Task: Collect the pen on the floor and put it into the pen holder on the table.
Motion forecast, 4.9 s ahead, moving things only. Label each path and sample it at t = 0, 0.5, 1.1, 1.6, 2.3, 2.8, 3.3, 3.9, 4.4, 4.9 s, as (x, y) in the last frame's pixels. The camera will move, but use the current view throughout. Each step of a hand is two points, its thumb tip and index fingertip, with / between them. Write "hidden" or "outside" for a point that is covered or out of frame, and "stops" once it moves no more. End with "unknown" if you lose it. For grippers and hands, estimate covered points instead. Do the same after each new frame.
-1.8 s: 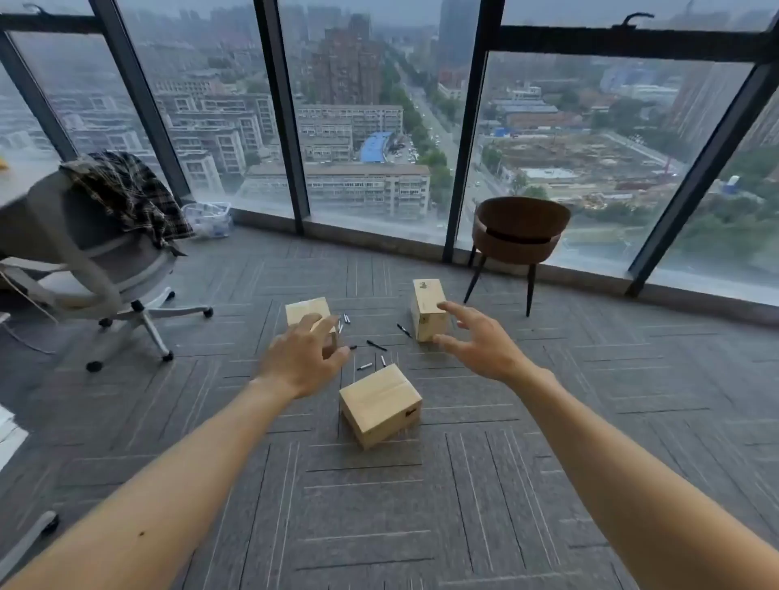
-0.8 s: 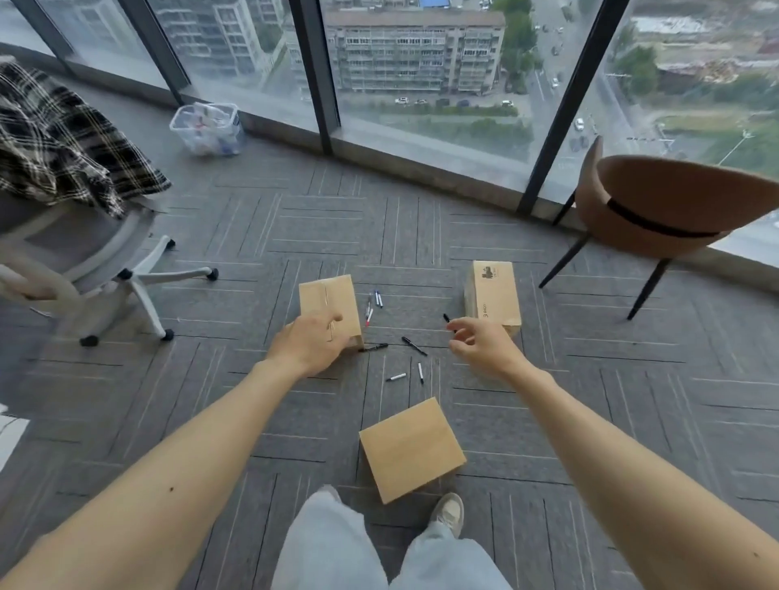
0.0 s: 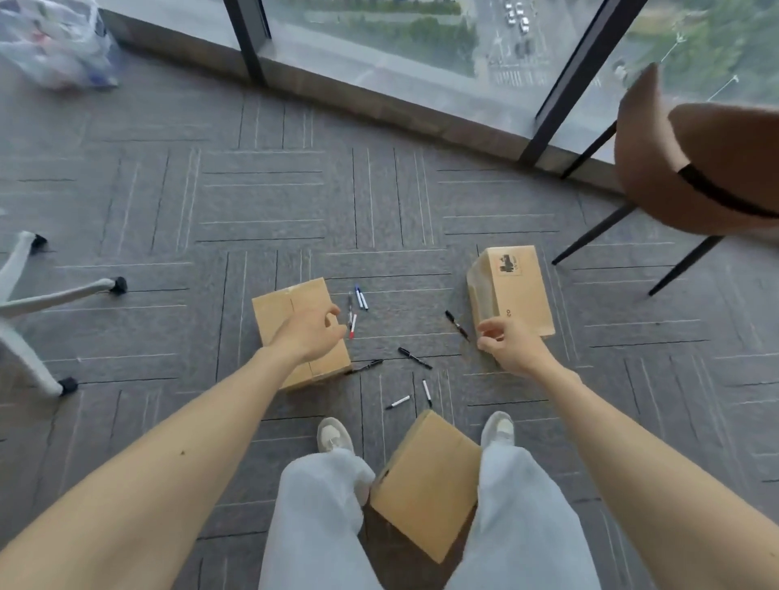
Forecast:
bunch of blue, red and white pens: (357, 305) (357, 305) (357, 305) (357, 305) (358, 299) (362, 294) (376, 320) (379, 353) (384, 352) (398, 361)
black marker: (456, 324) (456, 324) (450, 317) (424, 333) (410, 343) (425, 355) (425, 364) (416, 365) (414, 365) (441, 357)
black marker: (364, 366) (364, 366) (364, 366) (364, 366) (364, 366) (364, 366) (364, 366) (375, 363) (372, 368) (388, 373)
white pen with black cap: (427, 393) (427, 393) (427, 393) (427, 393) (427, 393) (427, 393) (427, 393) (413, 383) (412, 385) (428, 368)
left hand: (347, 326)/(340, 311) (372, 316)/(360, 308) (359, 320)/(341, 311) (358, 317)/(340, 308) (353, 302)/(346, 293) (369, 300)/(360, 300) (370, 330)/(368, 328) (374, 372)/(367, 362) (382, 357)/(375, 361) (399, 372)/(394, 372)
right hand: (481, 339)/(478, 330) (455, 326)/(455, 321) (448, 325)/(454, 318) (425, 339)/(426, 338) (416, 352)/(414, 348) (421, 360)/(424, 358) (416, 379)/(431, 374) (415, 372)/(420, 375) (418, 375)/(415, 380) (439, 363)/(435, 365)

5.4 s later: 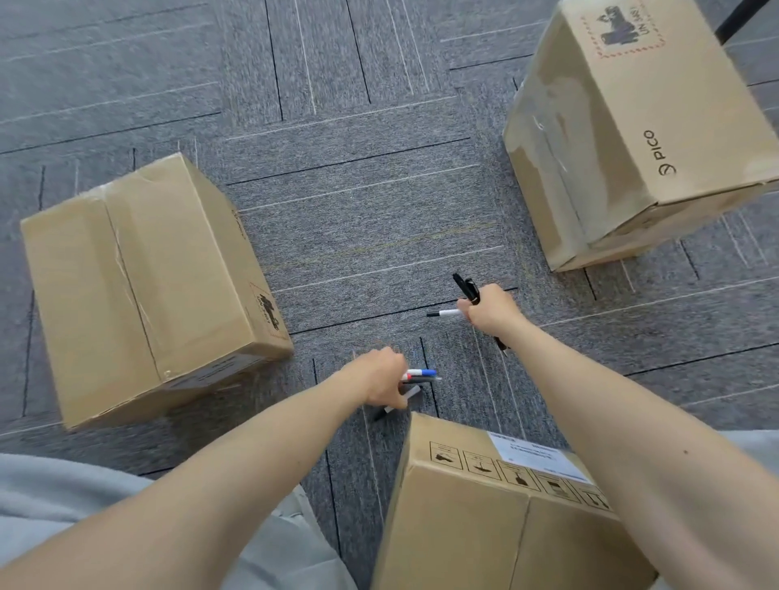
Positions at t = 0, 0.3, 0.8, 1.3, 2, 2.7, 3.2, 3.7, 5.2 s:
bunch of blue, red and white pens: (417, 375) (412, 355) (390, 251) outside hidden hidden hidden hidden hidden
black marker: (473, 298) (472, 298) (459, 256) outside hidden hidden hidden hidden hidden
left hand: (404, 397)/(387, 384) (397, 365)/(389, 368) (408, 255)/(404, 264) outside unknown
right hand: (460, 302)/(469, 313) (457, 302)/(462, 315) (433, 251)/(452, 270) outside unknown

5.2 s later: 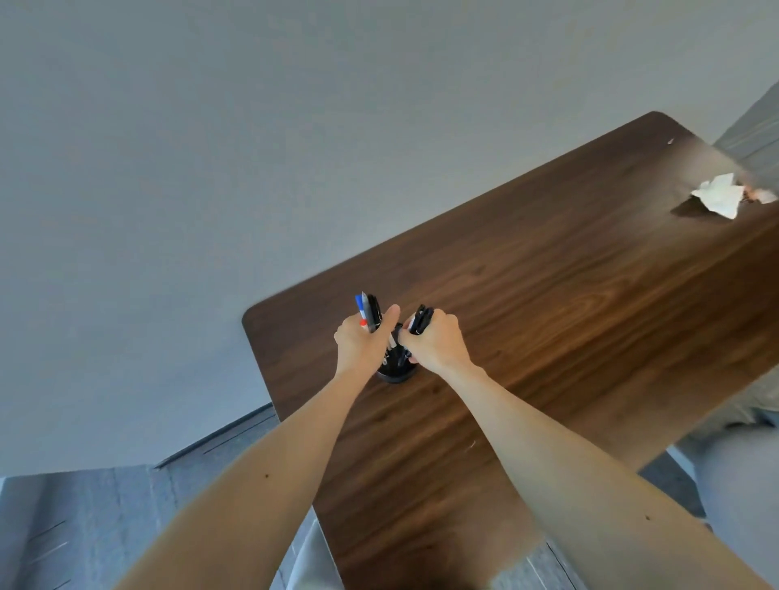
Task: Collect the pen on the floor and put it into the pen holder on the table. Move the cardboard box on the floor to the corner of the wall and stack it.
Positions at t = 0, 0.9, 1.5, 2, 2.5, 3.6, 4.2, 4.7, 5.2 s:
bunch of blue, red and white pens: (370, 316) (383, 356) (330, 293) (326, 290) (326, 290) hidden hidden hidden hidden
black marker: (416, 326) (407, 337) (347, 274) (342, 269) (342, 269) hidden hidden hidden hidden
black mesh pen holder: (396, 361) (394, 355) (343, 298) stops
left hand: (395, 307)/(376, 336) (366, 358)/(365, 345) (314, 297)/(319, 290) (311, 302)/(318, 304) (661, 522)/(647, 515) unknown
right hand: (396, 334)/(405, 337) (421, 351)/(420, 331) (360, 290)/(361, 285) (388, 297)/(388, 307) (725, 557)/(695, 581) unknown

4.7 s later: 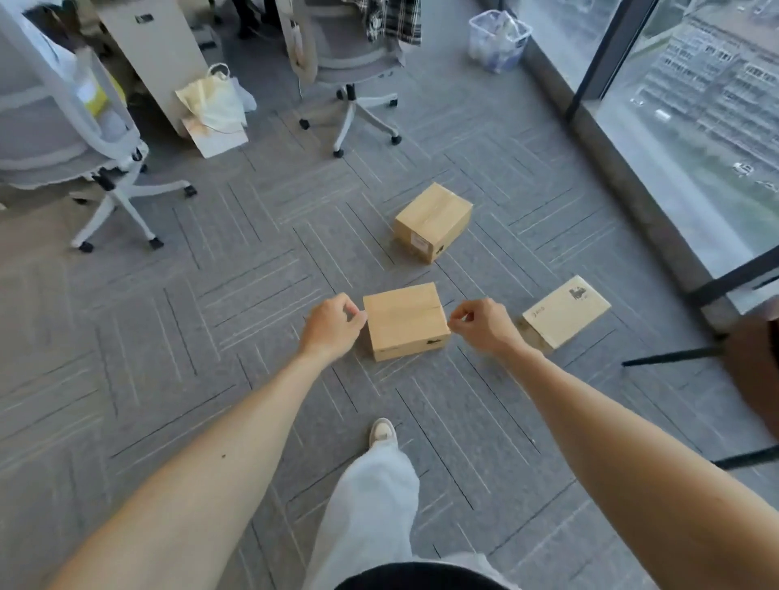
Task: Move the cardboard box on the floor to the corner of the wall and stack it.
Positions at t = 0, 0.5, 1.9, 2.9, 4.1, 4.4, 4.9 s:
plain-topped cardboard box: (407, 321) (407, 321) (410, 313) (510, 179) hidden hidden hidden
left hand: (364, 312)/(356, 320) (379, 251)/(372, 255) (387, 302)/(374, 303) (467, 136)/(433, 119) unknown
right hand: (451, 323)/(449, 327) (447, 250)/(444, 253) (430, 301)/(445, 299) (567, 153)/(603, 153) unknown

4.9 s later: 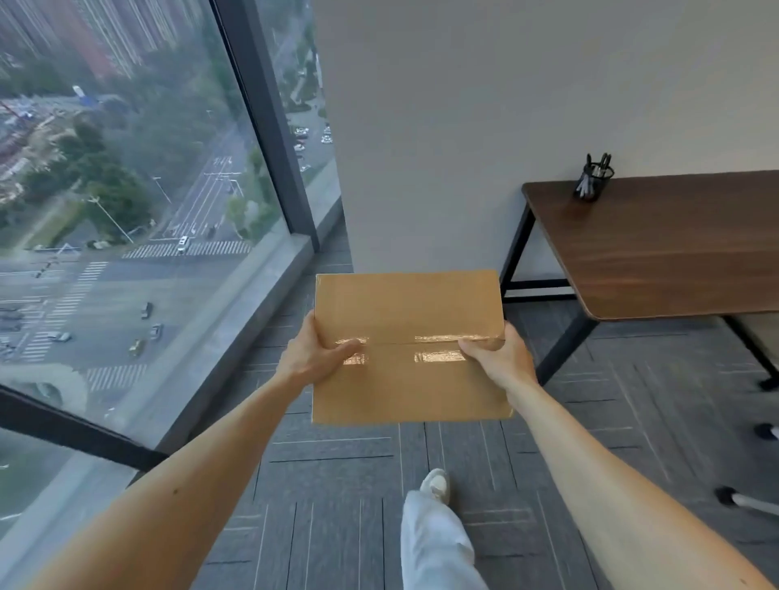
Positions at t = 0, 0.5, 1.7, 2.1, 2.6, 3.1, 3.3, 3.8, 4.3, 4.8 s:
plain-topped cardboard box: (410, 348) (423, 275) (425, 330) (423, 326) (423, 321) (418, 322) (418, 322) (418, 322) hidden hidden
left hand: (363, 341)/(330, 317) (392, 242)/(367, 238) (407, 307)/(394, 305) (407, 307)/(395, 306) (405, 304)/(388, 301) (387, 250)/(383, 254) (370, 232)/(369, 237) (229, 307)/(233, 312) outside unknown
right hand: (457, 337)/(493, 325) (457, 238)/(480, 245) (445, 305)/(460, 308) (440, 307)/(450, 309) (439, 301)/(452, 299) (413, 246)/(413, 249) (390, 223)/(390, 228) (253, 264)/(261, 267) outside unknown

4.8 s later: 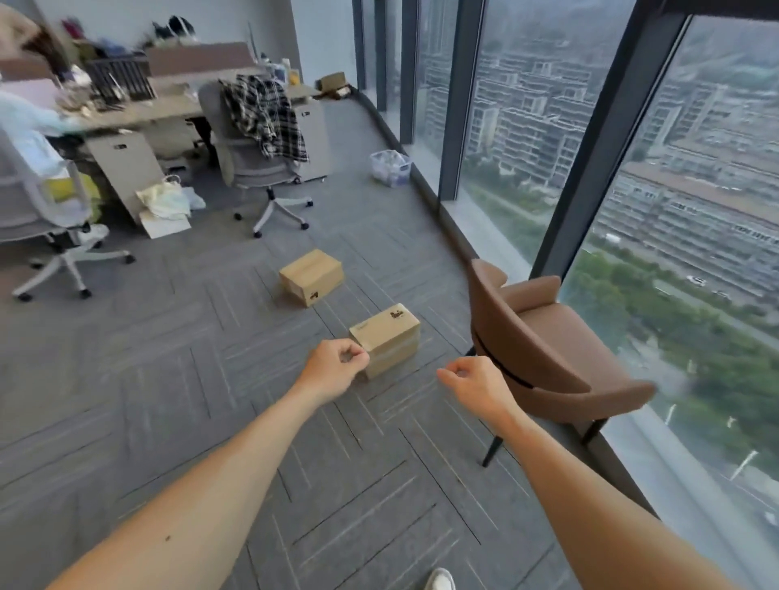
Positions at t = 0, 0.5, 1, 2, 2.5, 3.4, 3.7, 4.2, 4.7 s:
taped PICO cardboard box: (386, 339) (386, 339) (386, 339) (386, 339) (388, 334) (276, 209) (213, 189) (104, 241) (64, 484)
left hand: (367, 356)/(368, 366) (367, 264)/(366, 271) (362, 247)/(362, 251) (352, 318)/(349, 330) (353, 322)/(355, 331) (243, 195)/(235, 209) (181, 180)/(164, 197) (93, 232)/(51, 266) (147, 402)/(123, 550)
right hand: (440, 369)/(442, 384) (412, 273)/(412, 280) (406, 252)/(406, 257) (395, 302)/(405, 301) (390, 302)/(404, 312) (304, 195)/(308, 200) (243, 174)/(244, 178) (134, 200)/(120, 202) (61, 369)/(15, 367)

